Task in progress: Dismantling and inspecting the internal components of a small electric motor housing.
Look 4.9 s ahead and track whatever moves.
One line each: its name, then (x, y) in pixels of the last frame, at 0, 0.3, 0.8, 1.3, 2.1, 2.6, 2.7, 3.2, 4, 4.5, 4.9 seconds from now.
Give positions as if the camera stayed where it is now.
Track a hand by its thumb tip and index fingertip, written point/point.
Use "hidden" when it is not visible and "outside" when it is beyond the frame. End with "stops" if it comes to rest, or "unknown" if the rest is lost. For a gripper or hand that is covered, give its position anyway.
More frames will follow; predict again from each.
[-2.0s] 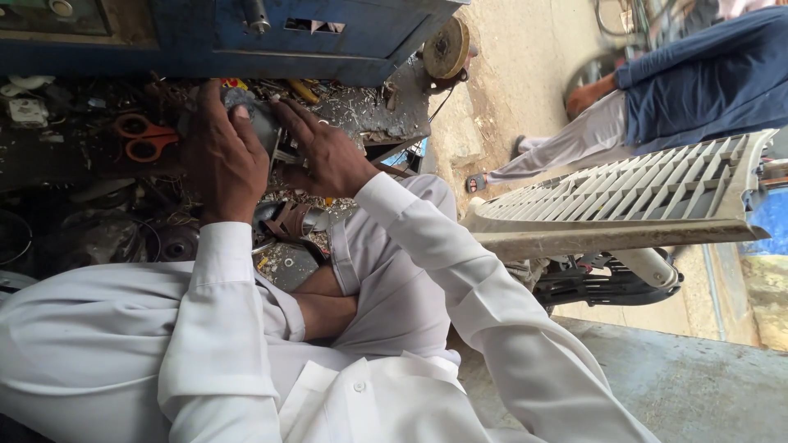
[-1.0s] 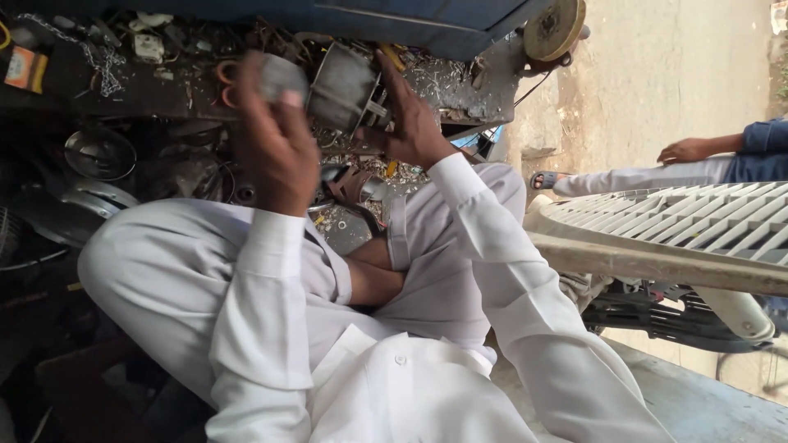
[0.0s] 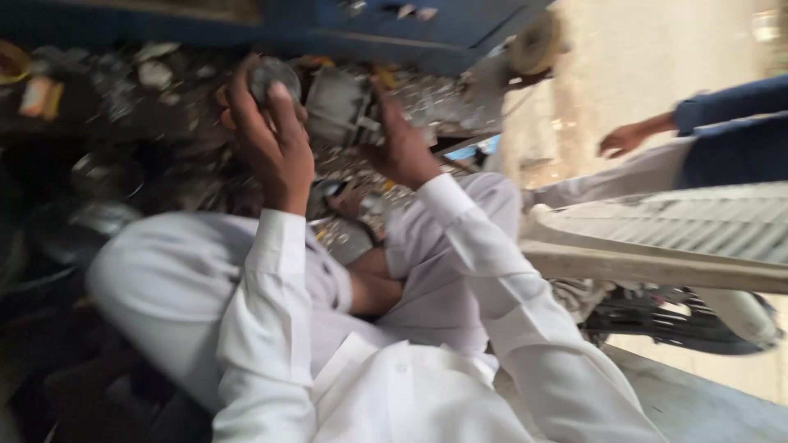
grey metal electric motor housing: (339, 107) (337, 116) (335, 118) (332, 115) (336, 106) (338, 123) (338, 108) (340, 112) (334, 131) (337, 124) (332, 104)
round grey metal block: (272, 81) (293, 97) (293, 110) (287, 120) (319, 122) (300, 110) (302, 102) (312, 109) (288, 125) (283, 128) (298, 119)
left hand: (276, 96)/(260, 71) (296, 100)/(274, 75) (303, 106)/(286, 83) (291, 114)/(275, 97) (359, 134)/(344, 102) (321, 114)/(303, 82) (328, 114)/(311, 82) (326, 114)/(307, 90) (302, 116)/(293, 113) (303, 120)/(279, 114) (373, 132)/(362, 97)
right hand: (356, 153)/(379, 81) (354, 163)/(380, 92) (367, 119)/(355, 123) (352, 142)/(377, 109) (354, 160)/(372, 116) (345, 158)/(367, 117) (347, 159)/(368, 117) (364, 143)/(381, 102) (376, 128)/(352, 140) (372, 134)/(384, 107) (374, 141)/(384, 121)

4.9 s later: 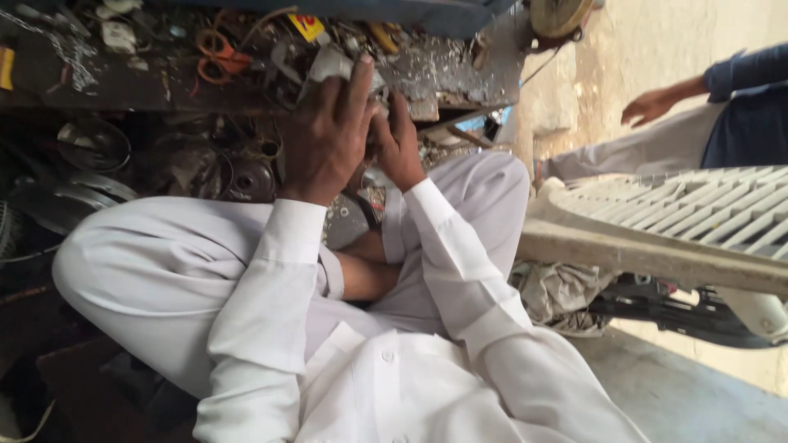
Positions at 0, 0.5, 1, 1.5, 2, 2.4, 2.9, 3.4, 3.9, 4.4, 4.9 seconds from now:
grey metal electric motor housing: (332, 74) (348, 93) (334, 80) (351, 94) (352, 92) (346, 85) (343, 102) (339, 104) (334, 86) (328, 75) (331, 94)
round grey metal block: (290, 93) (312, 78) hidden hidden hidden (326, 88) (310, 89) (285, 73) (269, 73) (255, 69) (239, 64)
left hand: (373, 110)/(361, 69) (327, 90)/(312, 55) (370, 114)/(363, 74) (328, 82)/(303, 44) (333, 83)/(305, 44) (355, 101)/(334, 61) (320, 94)/(297, 55) (290, 78)/(265, 51) (267, 73)/(257, 51) (363, 95)/(352, 63) (249, 67)/(226, 44)
right hand: (378, 117)/(389, 93) (392, 96)/(388, 97) (383, 100)/(381, 97) (377, 106)/(392, 76) (388, 102)/(393, 80) (374, 121)/(391, 97) (375, 115)/(385, 97) (366, 129)/(382, 105) (356, 127)/(376, 77) (350, 142)/(376, 86) (355, 134)/(386, 81)

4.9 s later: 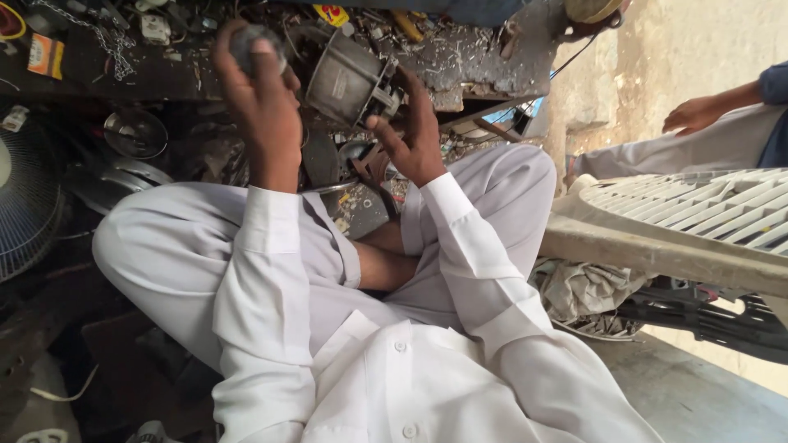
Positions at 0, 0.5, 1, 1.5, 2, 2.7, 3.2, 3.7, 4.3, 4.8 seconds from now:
grey metal electric motor housing: (347, 81) (352, 80) (352, 79) (362, 80) (349, 87) (363, 84) (361, 88) (345, 61) (363, 87) (353, 88)
round grey metal block: (256, 52) (289, 60) (264, 70) (342, 60) (285, 43) (343, 47) (326, 45) (333, 47) (342, 50) (311, 37)
left hand: (265, 55)/(244, 32) (306, 68)/(280, 37) (276, 74)/(267, 53) (353, 67)/(352, 28) (309, 58)/(282, 16) (347, 61)/(348, 17) (333, 53)/(324, 21) (375, 89)/(385, 48) (350, 63)/(340, 21) (318, 44)/(298, 14)
right hand: (371, 121)/(404, 67) (379, 116)/(405, 58) (372, 130)/(409, 64) (368, 124)/(395, 75) (366, 132)/(396, 71) (374, 123)/(407, 68) (369, 127)/(402, 74) (368, 137)/(401, 73) (363, 136)/(400, 63) (402, 100)/(393, 103)

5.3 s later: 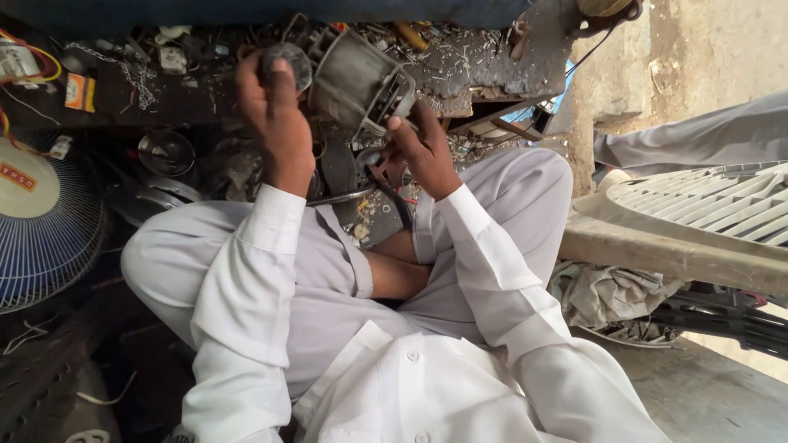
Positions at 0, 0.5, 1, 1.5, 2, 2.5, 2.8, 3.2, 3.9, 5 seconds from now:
grey metal electric motor housing: (355, 82) (356, 90) (375, 93) (364, 97) (356, 103) (370, 79) (378, 77) (381, 71) (386, 75) (377, 74)
round grey metal block: (286, 66) (301, 78) (357, 61) (326, 51) (303, 58) (310, 55) hidden hidden hidden (336, 57)
left hand: (283, 66)/(279, 57) (302, 77)/(287, 61) (368, 68)/(355, 31) (338, 51)/(330, 15) (305, 55)/(291, 37) (317, 59)/(295, 32) (365, 95)/(355, 65) (364, 95)/(359, 57) (375, 95)/(373, 59) (349, 66)/(331, 23)
right hand: (394, 121)/(402, 99) (387, 127)/(409, 90) (388, 126)/(407, 90) (386, 125)/(408, 90) (386, 129)/(403, 98) (383, 128)/(412, 75) (386, 128)/(412, 78) (389, 124)/(416, 73) (387, 122)/(423, 63) (382, 133)/(430, 52)

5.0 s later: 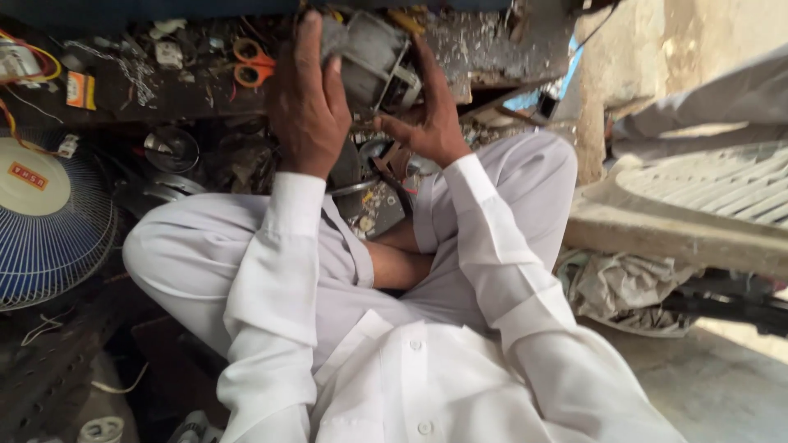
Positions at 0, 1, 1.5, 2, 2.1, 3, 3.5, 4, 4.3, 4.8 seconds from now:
grey metal electric motor housing: (368, 60) (366, 63) (344, 83) (375, 76) (381, 67) (375, 67) (368, 77) (369, 72) (369, 67) (364, 82)
round grey metal block: (323, 44) (307, 41) (295, 57) (359, 64) (378, 58) hidden hidden hidden hidden (324, 58)
left hand: (337, 53)/(315, 8) (310, 54)/(289, 30) (297, 68)/(271, 45) (356, 68)/(338, 29) (379, 73)/(372, 34) (378, 74)/(378, 41) (342, 49)/(333, 11) (343, 50)/(332, 10) (384, 80)/(376, 40) (337, 60)/(317, 23)
right hand: (376, 121)/(421, 35) (421, 69)/(398, 85) (371, 107)/(390, 73) (391, 98)/(412, 55) (390, 102)/(409, 56) (388, 105)/(408, 65) (409, 81)/(421, 65) (404, 83)/(413, 58) (398, 88)/(405, 63) (404, 79)/(408, 57)

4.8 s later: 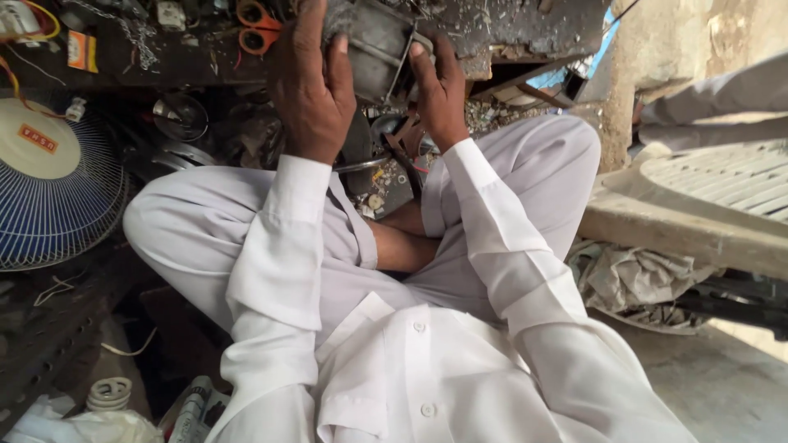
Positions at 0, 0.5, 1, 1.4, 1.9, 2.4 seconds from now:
grey metal electric motor housing: (376, 52) (369, 51) (368, 37) (402, 46) (383, 40) (374, 40)
round grey metal block: (330, 25) (314, 27) (302, 28) hidden hidden hidden
left hand: (345, 27)/outside (304, 34)/(290, 9) (290, 27)/(276, 3) (397, 19)/outside outside/(332, 9) (234, 25)/(216, 25)
right hand: (418, 50)/(424, 25) (390, 81)/(408, 39) (391, 83)/(411, 22) (393, 84)/(422, 19) (393, 76)/(428, 3) (385, 99)/(430, 12)

